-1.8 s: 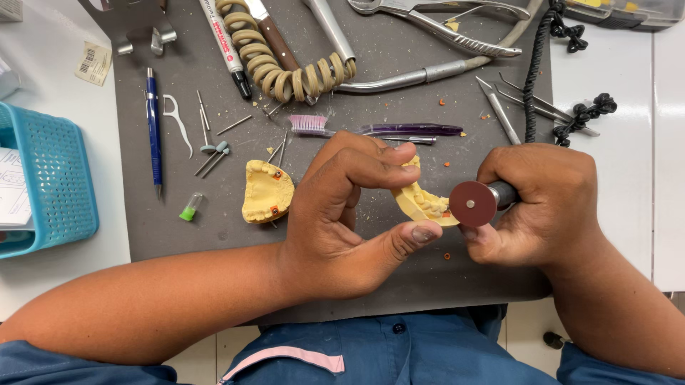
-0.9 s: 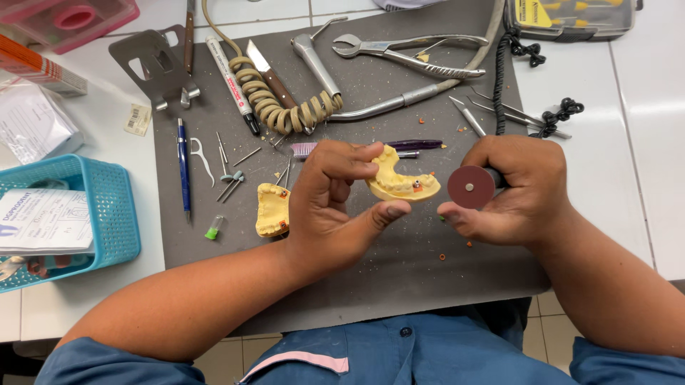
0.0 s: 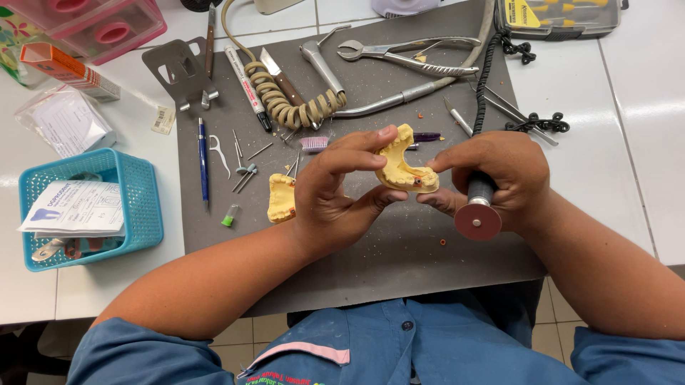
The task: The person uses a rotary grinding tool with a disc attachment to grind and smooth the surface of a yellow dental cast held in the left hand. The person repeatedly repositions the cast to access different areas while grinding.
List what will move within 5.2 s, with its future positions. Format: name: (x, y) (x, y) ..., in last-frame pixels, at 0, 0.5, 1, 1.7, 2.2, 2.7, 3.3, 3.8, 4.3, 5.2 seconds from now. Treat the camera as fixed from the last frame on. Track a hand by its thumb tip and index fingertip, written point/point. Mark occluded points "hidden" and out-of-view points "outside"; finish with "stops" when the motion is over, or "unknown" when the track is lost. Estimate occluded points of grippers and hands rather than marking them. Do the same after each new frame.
yellow horseshoe-shaped dental cast: (402, 169) (404, 171) (393, 164) (483, 251) (490, 253) (438, 188) (403, 162) (400, 158) (404, 169) (387, 155)
rotary grinding handpiece with red disc: (479, 198) (471, 210) (477, 211) (452, 175) (489, 145) (491, 103) (483, 149) (478, 170) (477, 188) (474, 158)
left hand: (404, 200)/(379, 160) (398, 204)/(384, 157) (392, 202)/(393, 146) (437, 277)/(490, 271) (469, 266)/(489, 248) (442, 218)/(434, 171) (407, 186)/(395, 145) (390, 179)/(392, 115) (391, 173)/(400, 134) (394, 186)/(377, 121)
right hand: (427, 200)/(439, 168) (423, 210)/(432, 177) (419, 198)/(437, 181) (425, 149)/(441, 141) (447, 131)/(463, 121) (462, 110)/(465, 112) (431, 174)/(430, 144) (429, 181)/(439, 150) (428, 197)/(446, 161) (420, 191)/(466, 165)

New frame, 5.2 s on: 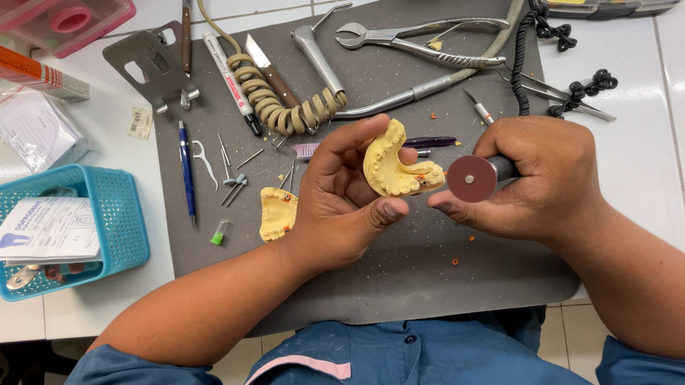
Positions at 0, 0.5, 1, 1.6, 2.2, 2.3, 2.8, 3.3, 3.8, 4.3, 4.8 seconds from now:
yellow horseshoe-shaped dental cast: (394, 169) (396, 167) (407, 188) (403, 198) (406, 198) stops
rotary grinding handpiece with red disc: (495, 170) (493, 166) (483, 166) (480, 178) (481, 181) (481, 180) (482, 181) (487, 172) (483, 178) stops
left hand: (401, 208)/(381, 127) (396, 200)/(381, 126) (396, 198)/(388, 161) (409, 223)/(377, 167) (411, 227)/(379, 170) (413, 224)/(377, 176) (415, 226)/(380, 170) stops
right hand: (430, 207)/(485, 176) (433, 199)/(483, 168) (435, 221)/(490, 174) (437, 230)/(493, 176) (441, 232)/(492, 178) (440, 231)/(488, 176) (442, 231)/(488, 176) (445, 220)/(488, 168) (442, 221)/(486, 175) (440, 225)/(487, 176) (446, 221)/(490, 179)

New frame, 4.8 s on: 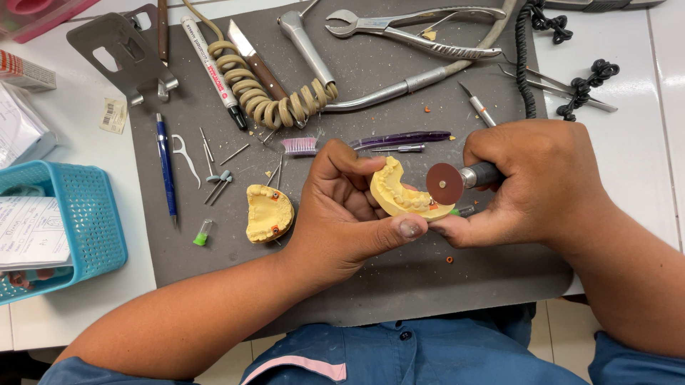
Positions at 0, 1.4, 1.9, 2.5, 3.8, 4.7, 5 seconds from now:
rotary grinding handpiece with red disc: (475, 176) (476, 172) (475, 172) (468, 170) stops
left hand: (409, 223)/(377, 168) (405, 216)/(372, 165) (406, 215)/(371, 165) (397, 204)/(372, 163) stops
right hand: (439, 218)/(484, 174) (433, 221)/(476, 165) (430, 226)/(477, 167) (429, 220)/(478, 171) (423, 219)/(488, 191) (426, 220)/(485, 185) (426, 219)/(487, 180)

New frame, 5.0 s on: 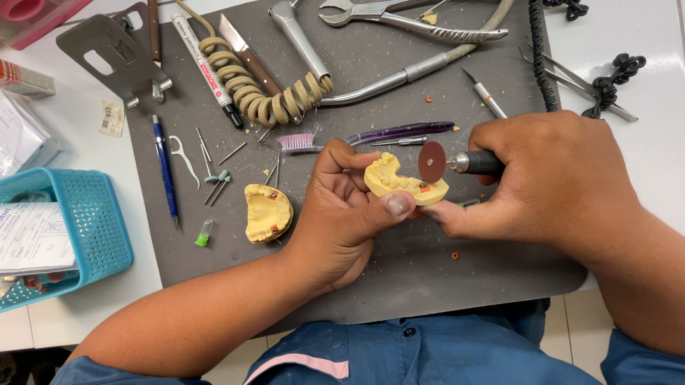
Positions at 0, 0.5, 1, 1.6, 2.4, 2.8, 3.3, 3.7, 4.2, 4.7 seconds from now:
yellow horseshoe-shaped dental cast: (401, 185) (401, 186) (401, 186) (402, 187) (397, 219) stops
rotary grinding handpiece with red disc: (470, 163) (469, 164) (470, 164) (471, 165) (494, 195) (493, 204) (491, 202) stops
left hand: (400, 199)/(371, 160) (400, 199)/(371, 160) (399, 200)/(370, 160) (401, 200)/(372, 160) (416, 260)/(364, 199) (419, 267)/(368, 203) stops
right hand: (430, 213)/(494, 171) (434, 215)/(495, 176) (429, 214)/(494, 179) (438, 216)/(490, 171) (437, 221)/(505, 178) (436, 224)/(508, 187) stops

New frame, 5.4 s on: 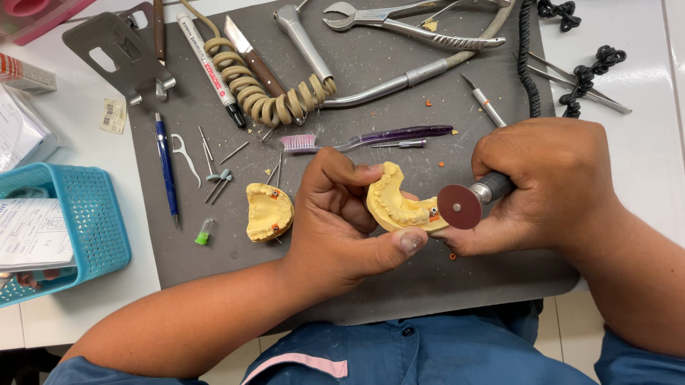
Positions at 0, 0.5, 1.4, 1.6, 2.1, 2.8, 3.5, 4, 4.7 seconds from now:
left hand: (413, 237)/(374, 186) (416, 242)/(376, 189) (416, 245)/(377, 192) (417, 244)/(378, 191) (405, 209)/(379, 173) (406, 228)/(376, 176) (414, 241)/(378, 188) stops
right hand: (438, 221)/(494, 181) (438, 230)/(496, 184) (443, 224)/(499, 186) (444, 222)/(497, 185) (435, 230)/(499, 179) (438, 238)/(491, 180) (440, 228)/(494, 187) (438, 230)/(494, 188) (440, 219)/(490, 181)

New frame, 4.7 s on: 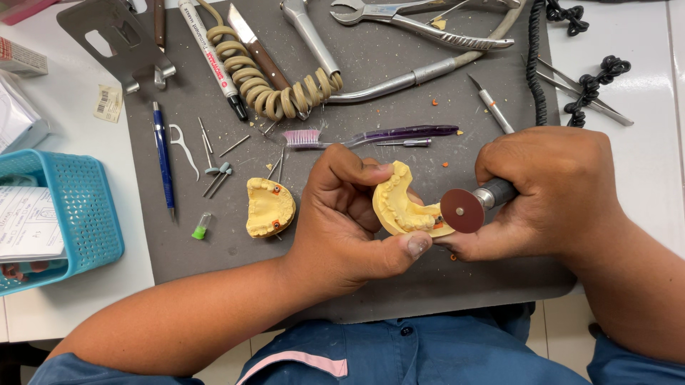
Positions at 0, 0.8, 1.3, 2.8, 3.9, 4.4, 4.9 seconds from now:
left hand: (419, 241)/(382, 187) (419, 241)/(383, 190) (419, 243)/(384, 188) (419, 235)/(385, 182) stops
right hand: (441, 219)/(493, 183) (437, 228)/(496, 189) (440, 229)/(495, 189) (442, 226)/(496, 186) (440, 239)/(495, 186) (444, 233)/(494, 185) (443, 233)/(495, 187)

